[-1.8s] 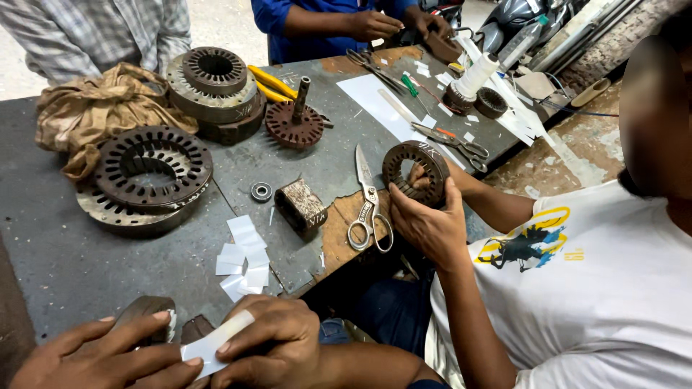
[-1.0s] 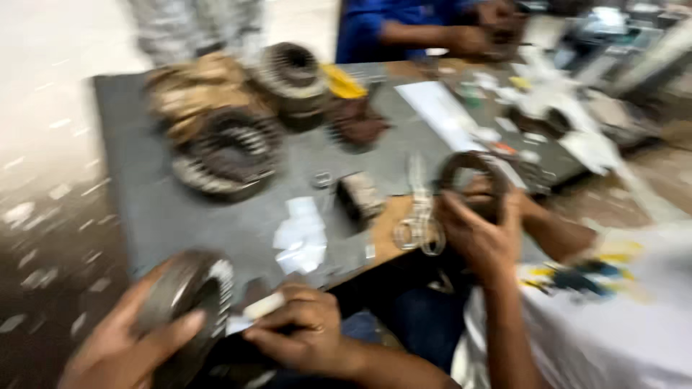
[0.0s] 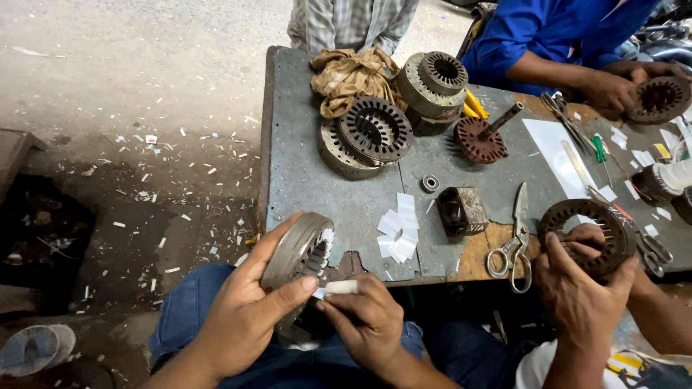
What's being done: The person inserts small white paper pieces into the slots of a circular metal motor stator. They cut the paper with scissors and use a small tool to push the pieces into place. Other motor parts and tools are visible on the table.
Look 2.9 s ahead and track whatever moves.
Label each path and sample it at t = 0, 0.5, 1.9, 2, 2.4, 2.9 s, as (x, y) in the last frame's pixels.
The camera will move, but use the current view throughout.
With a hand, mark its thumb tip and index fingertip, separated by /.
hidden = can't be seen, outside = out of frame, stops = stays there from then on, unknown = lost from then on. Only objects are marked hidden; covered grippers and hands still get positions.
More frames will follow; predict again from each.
slotted metal stator with white paper liners: (297, 265) (316, 259) (357, 246) (360, 235) stops
small white paper piece: hidden hidden (388, 273) (391, 273) (388, 288) (379, 292)
left hand: (308, 281)/(302, 220) (325, 290)/(323, 225) (377, 294)/(399, 273) (380, 296)/(396, 279) (381, 305)/(385, 290) (377, 308)/(370, 300)
right hand: (318, 303)/(330, 295) (329, 285)/(349, 278) (404, 263)/(393, 256) (405, 276)/(398, 252) (388, 306)/(398, 299) (381, 303)/(388, 294)

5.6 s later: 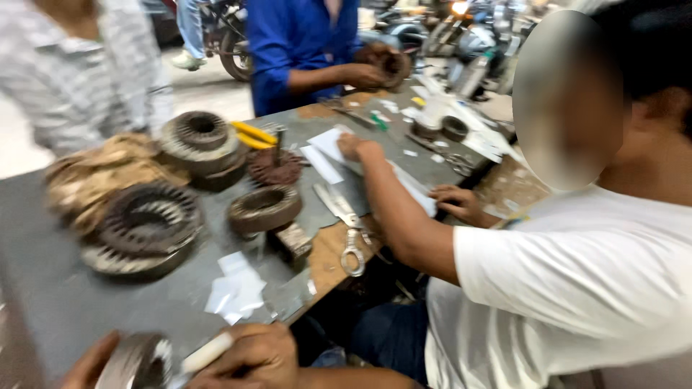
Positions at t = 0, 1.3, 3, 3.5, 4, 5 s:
slotted metal stator with white paper liners: (135, 364) outside hidden hidden (157, 315) (157, 320)
small white paper piece: (178, 380) outside hidden hidden (220, 331) (217, 341)
left hand: (138, 373)/(130, 332) outside/(89, 351) (215, 324)/(209, 302) (195, 337)/(185, 318) (194, 348)/(184, 332) (204, 365)/(188, 357)
right hand: (206, 381)/(211, 370) outside/(193, 380) unknown

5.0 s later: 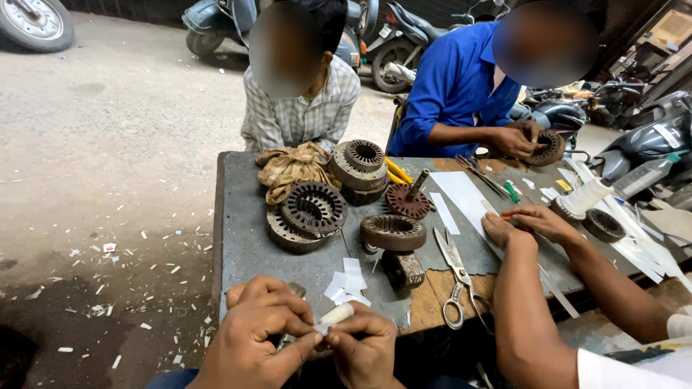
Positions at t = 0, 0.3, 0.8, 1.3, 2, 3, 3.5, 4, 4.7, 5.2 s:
slotted metal stator with white paper liners: (292, 294) (260, 323) (223, 346) (220, 362) (225, 360) (248, 352) (290, 323) (316, 299) stops
small white paper piece: (321, 328) (320, 342) (271, 383) (264, 383) outside hidden hidden hidden hidden hidden
small white paper piece: hidden hidden hidden hidden hidden hidden (366, 328) (335, 322) (338, 348) (328, 347)
left hand: (315, 341)/(306, 330) (277, 326)/(265, 281) (230, 357)/(214, 298) (232, 383)/(209, 318) (240, 382)/(218, 319) (267, 372)/(235, 312) (302, 334)/(296, 291) (330, 347)/(336, 332) (331, 368)/(330, 348) (321, 355)/(316, 345)
right hand: (331, 335)/(333, 331) (328, 345)/(338, 342) (283, 383)/(296, 378) outside/(277, 385) outside (300, 362)/(310, 340) (368, 339)/(375, 323) (348, 311)/(344, 308) (353, 366)/(348, 351) (332, 363)/(340, 349)

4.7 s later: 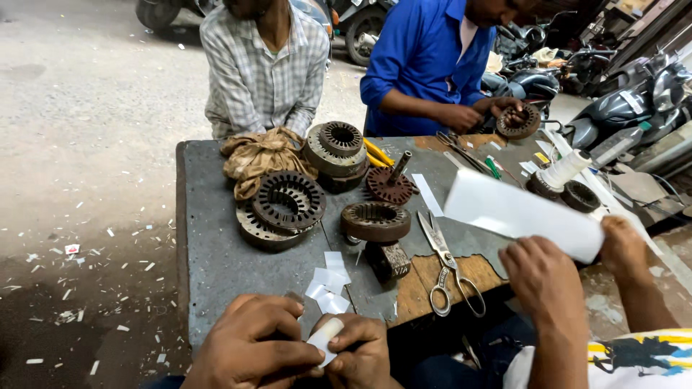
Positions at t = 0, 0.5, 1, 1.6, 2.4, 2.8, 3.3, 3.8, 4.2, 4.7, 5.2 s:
slotted metal stator with white paper liners: (292, 303) (290, 302) (229, 352) (214, 367) (230, 347) (257, 333) hidden hidden hidden (214, 361) (217, 368)
small white paper piece: (321, 348) (310, 347) (270, 375) (261, 371) hidden hidden hidden hidden hidden hidden hidden
small white paper piece: hidden hidden hidden (335, 300) (335, 300) (338, 331) (321, 328) (314, 334) (303, 338) (262, 383) hidden
left hand: (314, 373)/(311, 352) (302, 360)/(295, 349) (223, 331)/(243, 292) (207, 372)/(211, 311) (238, 353)/(234, 300) (272, 344)/(254, 291) (299, 344)/(300, 319) (304, 361)/(301, 341) (286, 356)/(282, 328) (202, 354)/(219, 295) (208, 377)/(214, 307)
right hand: (338, 363)/(333, 347) (316, 362)/(323, 346) (283, 374)/(291, 369) (265, 375)/(275, 371) (265, 372)/(280, 350) (341, 362)/(347, 329) (324, 336)/(324, 323) (327, 343)/(325, 337) (312, 343)/(318, 339) (274, 388)/(282, 380) (257, 386)/(265, 377)

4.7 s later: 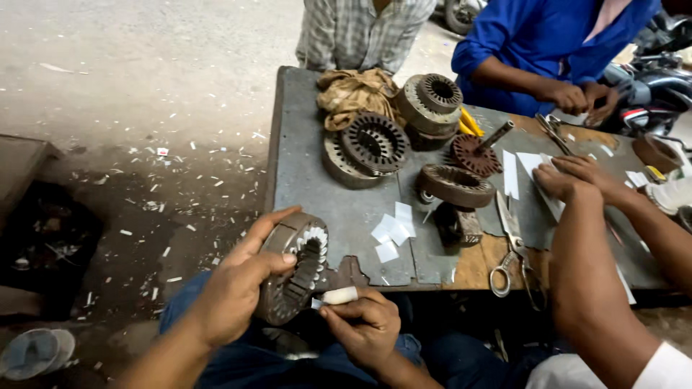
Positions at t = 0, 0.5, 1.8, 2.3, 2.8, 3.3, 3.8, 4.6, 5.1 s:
slotted metal stator with white paper liners: (292, 267) (295, 274) hidden (368, 252) (335, 263) (302, 273) (279, 287) (294, 280) (350, 261)
small white paper piece: (387, 252) (387, 252) (420, 281) (403, 285) (387, 290) (333, 309) (304, 330) (327, 316) (392, 296)
left hand: (287, 257)/(305, 215) (289, 277)/(301, 223) (367, 282)/(394, 261) (370, 296)/(378, 279) (370, 307)/(354, 297) (321, 259)/(320, 223) (282, 291)/(276, 233) (311, 303)/(299, 236) (369, 312)/(375, 294)
right hand: (324, 312)/(332, 308) (311, 305)/(320, 300) (413, 287)/(410, 273) (381, 310)/(390, 292) (375, 302)/(380, 297) (341, 310)/(351, 312) (314, 337)/(332, 337) (334, 328)/(348, 322) (376, 308)/(397, 317)

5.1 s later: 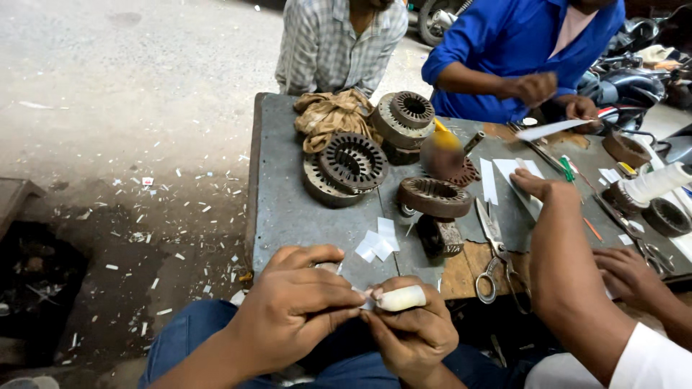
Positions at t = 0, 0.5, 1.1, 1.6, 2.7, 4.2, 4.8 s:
slotted metal stator with white paper liners: (328, 269) (327, 271) (261, 292) (267, 300) (288, 308) (375, 247) (364, 249)
small white paper piece: (364, 299) (354, 306) (299, 330) hidden hidden hidden hidden
small white paper piece: hidden hidden hidden hidden (380, 244) (386, 292) (369, 293)
left hand: (350, 318)/(354, 299) (344, 317)/(341, 311) (251, 297)/(256, 244) (266, 324)/(259, 258) (291, 337)/(272, 264) (385, 304)/(381, 289) (375, 298)/(369, 282)
right hand: (361, 314)/(381, 321) (349, 320)/(363, 310) (305, 339)/(320, 338) (298, 331)/(309, 328) (351, 303)/(376, 257) (391, 313)/(397, 301) (380, 302)/(383, 298)

